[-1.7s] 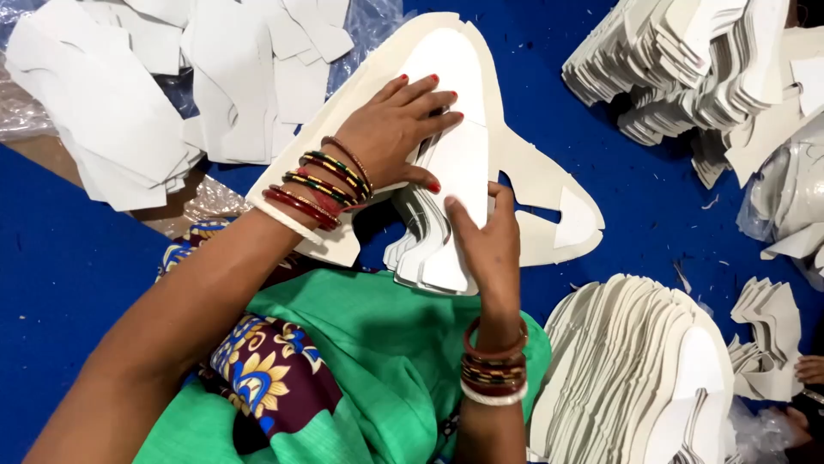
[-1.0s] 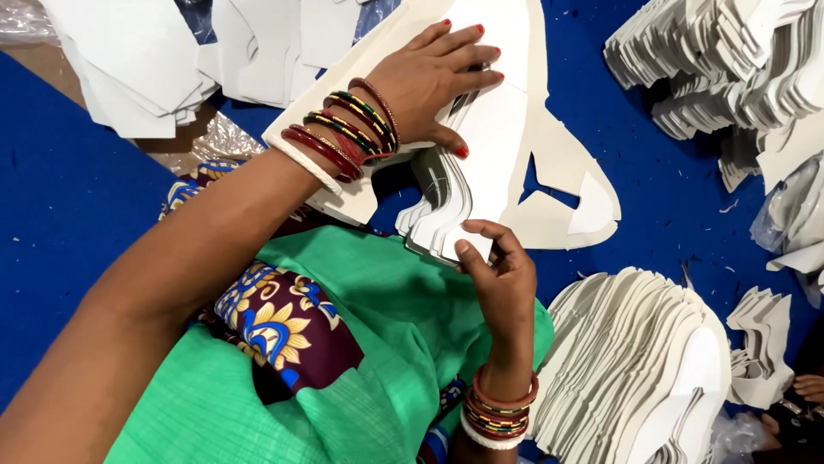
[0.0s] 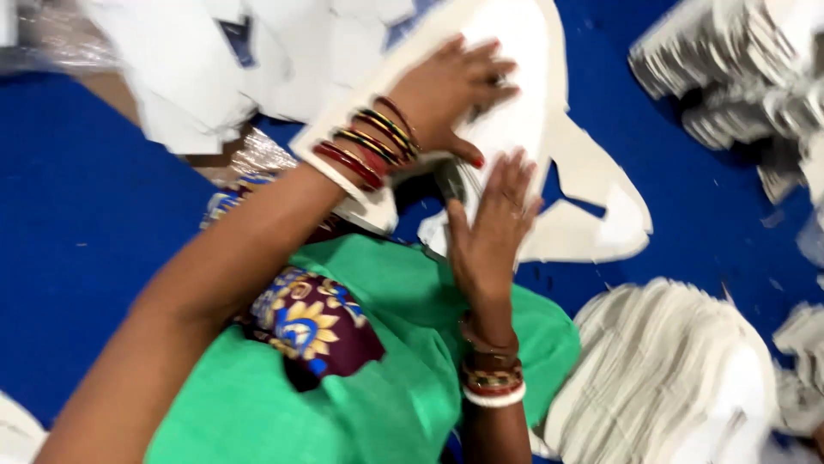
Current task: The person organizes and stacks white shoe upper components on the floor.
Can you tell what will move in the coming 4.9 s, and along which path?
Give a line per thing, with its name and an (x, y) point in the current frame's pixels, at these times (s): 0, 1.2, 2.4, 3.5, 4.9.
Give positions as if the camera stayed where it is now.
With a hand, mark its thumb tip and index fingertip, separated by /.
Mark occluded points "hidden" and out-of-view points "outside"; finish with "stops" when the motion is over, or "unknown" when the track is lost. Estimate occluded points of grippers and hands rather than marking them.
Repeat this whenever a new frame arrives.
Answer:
white curved side lining piece: (500, 152) (604, 226) stops
white curved side lining piece: (288, 52) (288, 52) outside (728, 145) (472, 115)
left hand: (474, 161)/(517, 85) (286, 4)/outside outside (485, 175)/(511, 0) (392, 90)/(386, 77)
right hand: (450, 202)/(505, 156) (461, 139)/(501, 84) (464, 149)/(505, 96) (391, 207)/(446, 116) (447, 110)/(534, 65)

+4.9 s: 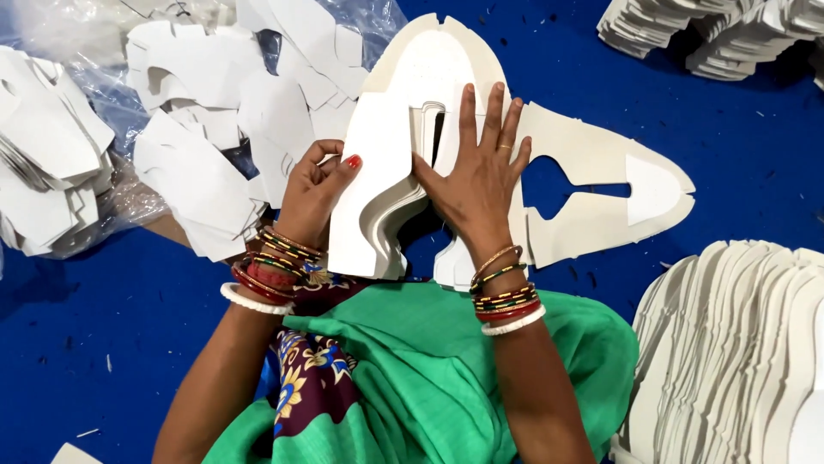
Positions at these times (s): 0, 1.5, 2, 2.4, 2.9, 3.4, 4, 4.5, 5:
left hand: (353, 162)/(349, 153) (364, 168)/(351, 158) (364, 170)/(349, 158) (362, 167)/(346, 154) (338, 240)/(347, 197) (356, 244)/(352, 225) (419, 185)/(394, 116) (441, 214)/(408, 131) (422, 208)/(408, 141)
right hand: (410, 156)/(471, 88) (394, 217)/(467, 90) (417, 180)/(468, 89) (390, 147)/(393, 90) (394, 141)/(395, 88) (394, 140)/(394, 87) (391, 143)/(389, 88) (607, 198)/(654, 204) (581, 205)/(648, 226)

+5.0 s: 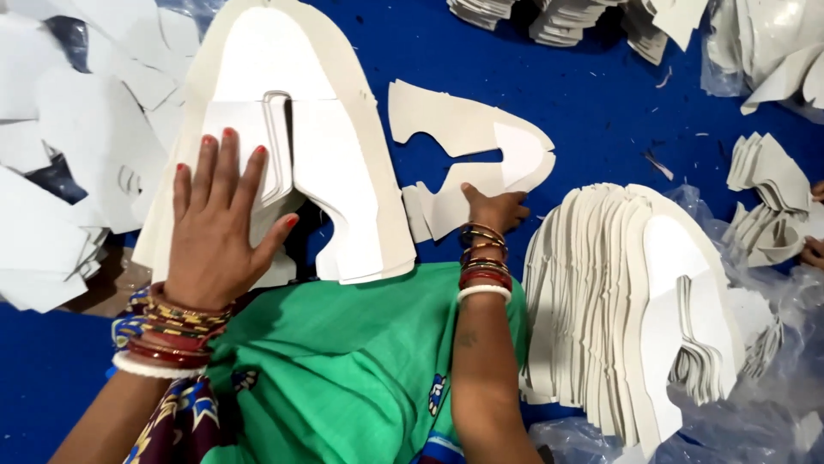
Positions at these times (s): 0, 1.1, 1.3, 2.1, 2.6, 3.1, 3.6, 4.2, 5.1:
cream U-shaped shoe upper with white toe patch: (502, 155) (235, 104) (275, 101) (270, 107) stops
left hand: (289, 218)/(258, 147) (10, 181)/(178, 126) outside/(177, 148) (211, 215)/(203, 180) (101, 187)/(88, 171) (123, 124)/(78, 79) (136, 111)/(100, 67) (101, 129)/(103, 106) (97, 141)/(115, 128)
right hand: (461, 188)/(520, 198) (434, 157)/(485, 69) (360, 133)/(380, 91) (324, 165)/(315, 82) (240, 145)/(228, 80) (239, 143)/(231, 81) (247, 144)/(239, 82) (245, 143)/(236, 79) (249, 140)/(243, 77)

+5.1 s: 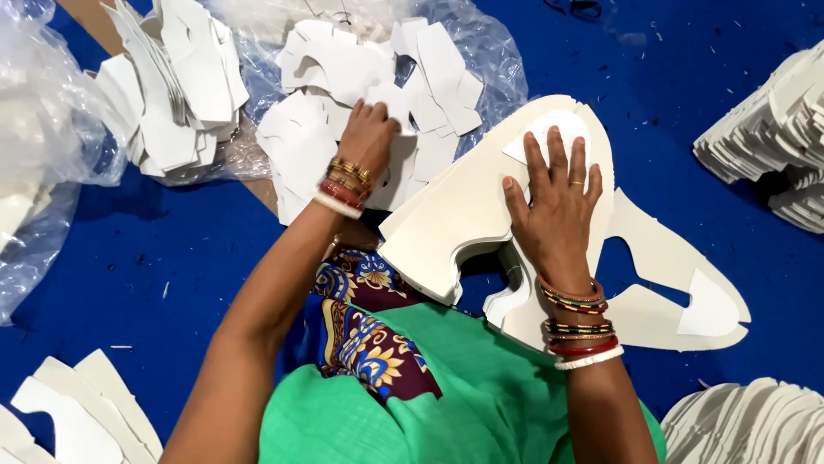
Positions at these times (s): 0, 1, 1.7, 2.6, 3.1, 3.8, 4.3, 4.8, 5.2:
white curved side lining piece: (390, 144) (381, 166) (342, 119) (500, 189) (504, 217) (502, 216) (496, 214) (488, 212) (487, 212)
left hand: (382, 135)/(397, 131) (368, 147)/(361, 156) (315, 64)/(322, 62) (455, 189)/(457, 160) (452, 218)/(460, 169) (454, 214)/(465, 164) stops
right hand: (506, 183)/(528, 138) (510, 183)/(531, 139) (531, 196)/(551, 131) (494, 210)/(543, 151) (537, 203)/(548, 150) (535, 201)/(545, 148) (534, 200)/(544, 147) (517, 196)/(518, 156) (514, 195)/(512, 158)

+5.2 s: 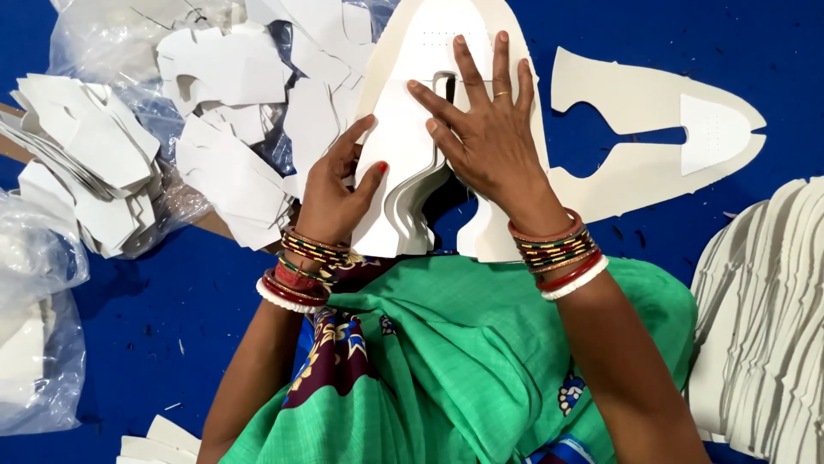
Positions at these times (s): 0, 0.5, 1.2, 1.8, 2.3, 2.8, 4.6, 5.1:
left hand: (385, 170)/(371, 118) (379, 237)/(380, 200) (386, 233)/(380, 215) (399, 242)/(399, 201) (443, 180)/(417, 112) (472, 217)/(427, 142) unknown
right hand: (430, 122)/(410, 85) (439, 123)/(422, 83) (444, 118)/(429, 80) (437, 123)/(421, 79) (441, 118)/(421, 72) (416, 136)/(406, 78) (372, 137)/(366, 95) (365, 141)/(367, 99)

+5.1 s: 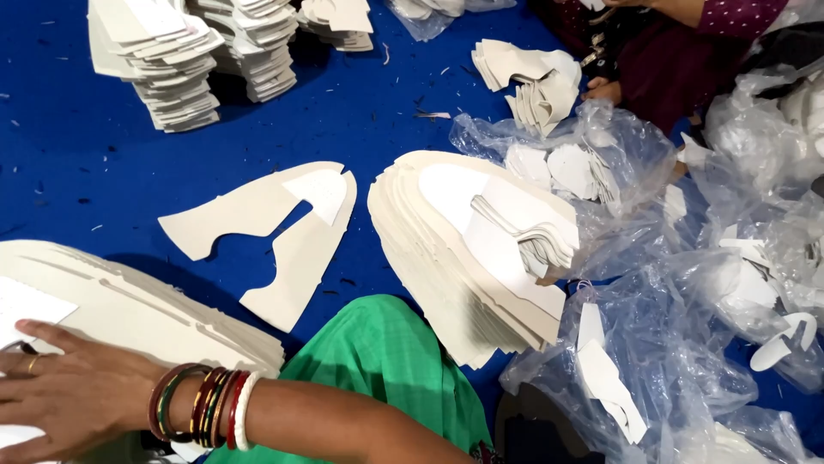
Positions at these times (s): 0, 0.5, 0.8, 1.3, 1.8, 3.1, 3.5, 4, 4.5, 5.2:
white curved side lining piece: hidden hidden hidden (152, 269) (180, 314) (167, 328) (160, 328) (164, 315) (169, 323) (173, 321)
right hand: (7, 460)/outside (11, 450)/outside (12, 342)/outside (171, 286)/(156, 262) (170, 310)/(173, 283) (160, 325)/(142, 268) (158, 325)/(135, 270) (154, 320)/(137, 258) (252, 361)/(234, 343) (248, 361)/(241, 347)

